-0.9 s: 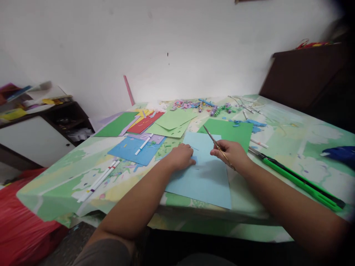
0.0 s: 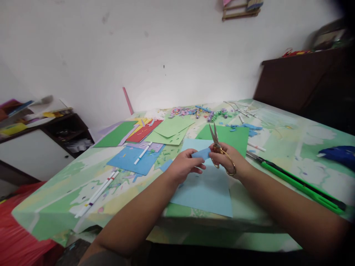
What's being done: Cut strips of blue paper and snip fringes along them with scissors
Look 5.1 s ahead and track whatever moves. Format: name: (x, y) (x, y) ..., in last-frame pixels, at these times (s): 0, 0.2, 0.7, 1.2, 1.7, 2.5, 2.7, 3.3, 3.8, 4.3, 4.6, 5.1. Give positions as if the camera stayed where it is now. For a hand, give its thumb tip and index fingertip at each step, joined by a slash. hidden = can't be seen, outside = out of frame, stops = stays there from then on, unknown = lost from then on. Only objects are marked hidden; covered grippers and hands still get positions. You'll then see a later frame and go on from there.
gold-handled scissors: (219, 149) (220, 148) (218, 152) (212, 158) (212, 160) (211, 162) stops
longer blue paper strip: (202, 154) (204, 158) (202, 164) (197, 155) (194, 156) (193, 156) (193, 156) (194, 157) (193, 156) (194, 157) (194, 157) (195, 160)
left hand: (206, 160)/(202, 157) (209, 168)/(208, 166) (209, 157)/(206, 157) (202, 153)/(204, 156) (200, 156)/(204, 160) (199, 158)/(201, 163) (200, 158)/(202, 164) (200, 159)/(203, 166) (199, 158)/(201, 165) (200, 159)/(202, 165) (200, 160)/(202, 166) (201, 161)/(203, 166)
right hand: (208, 154)/(210, 150) (209, 154)/(210, 149) (208, 157)/(209, 152) (206, 168)/(211, 164) (205, 170)/(212, 166) (205, 174)/(212, 169) (205, 174)/(213, 169) (204, 177)/(215, 169) (204, 177)/(214, 169) (205, 178)/(213, 171) (205, 179)/(214, 171) (206, 181)/(215, 170)

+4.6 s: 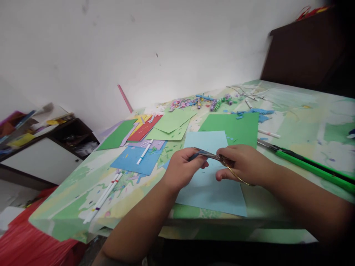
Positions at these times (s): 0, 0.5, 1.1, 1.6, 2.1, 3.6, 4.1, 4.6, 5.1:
longer blue paper strip: (197, 154) (198, 156) (198, 156) (201, 161) (202, 153) (202, 156) (202, 151) (202, 156) (203, 157)
left hand: (204, 157)/(207, 163) (206, 158)/(208, 163) (205, 157)/(208, 163) (209, 158)/(209, 165) (208, 154)/(210, 161) (209, 157)/(211, 165) (206, 153)/(210, 162) (208, 159)/(213, 167) (211, 159)/(214, 166)

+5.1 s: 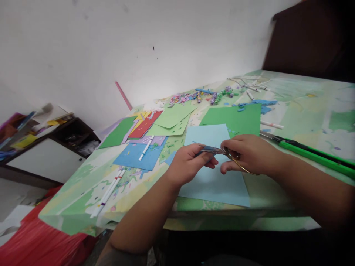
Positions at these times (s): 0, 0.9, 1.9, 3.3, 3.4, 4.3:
left hand: (213, 152)/(216, 159) (211, 148)/(212, 155) (208, 146)/(209, 154) (208, 147)/(209, 156) (208, 148)/(208, 159) (211, 154)/(212, 160)
right hand: (220, 171)/(225, 155) (217, 165)/(227, 158) (216, 163)/(218, 156) (218, 165)/(216, 156) (217, 166)/(216, 156) (218, 173)/(228, 159)

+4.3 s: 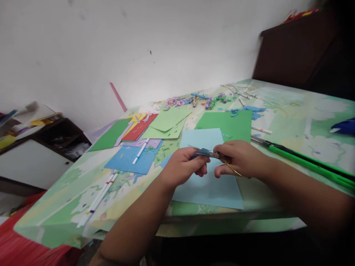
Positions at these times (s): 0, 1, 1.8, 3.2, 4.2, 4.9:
longer blue paper strip: (202, 153) (197, 146) (199, 148) (199, 147) (197, 144) (201, 149)
left hand: (206, 157)/(207, 162) (204, 150)/(203, 160) (206, 152)/(204, 159) (205, 150)/(203, 158) (203, 148)/(202, 156) (206, 152)/(205, 160)
right hand: (213, 175)/(222, 162) (208, 167)/(211, 160) (209, 169)/(220, 162) (208, 166)/(218, 162) (209, 167)/(209, 158) (210, 171)/(221, 162)

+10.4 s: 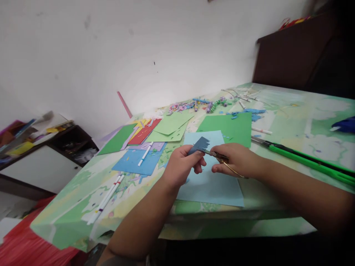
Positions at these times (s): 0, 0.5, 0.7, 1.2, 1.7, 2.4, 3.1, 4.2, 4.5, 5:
right hand: (209, 169)/(215, 162) (209, 171)/(214, 164) (208, 170)/(214, 161) (210, 172)/(218, 162) (209, 169)/(221, 161) (210, 170)/(220, 163) (210, 170)/(223, 162) (210, 172)/(223, 163) (209, 169)/(224, 160) (210, 170)/(217, 162)

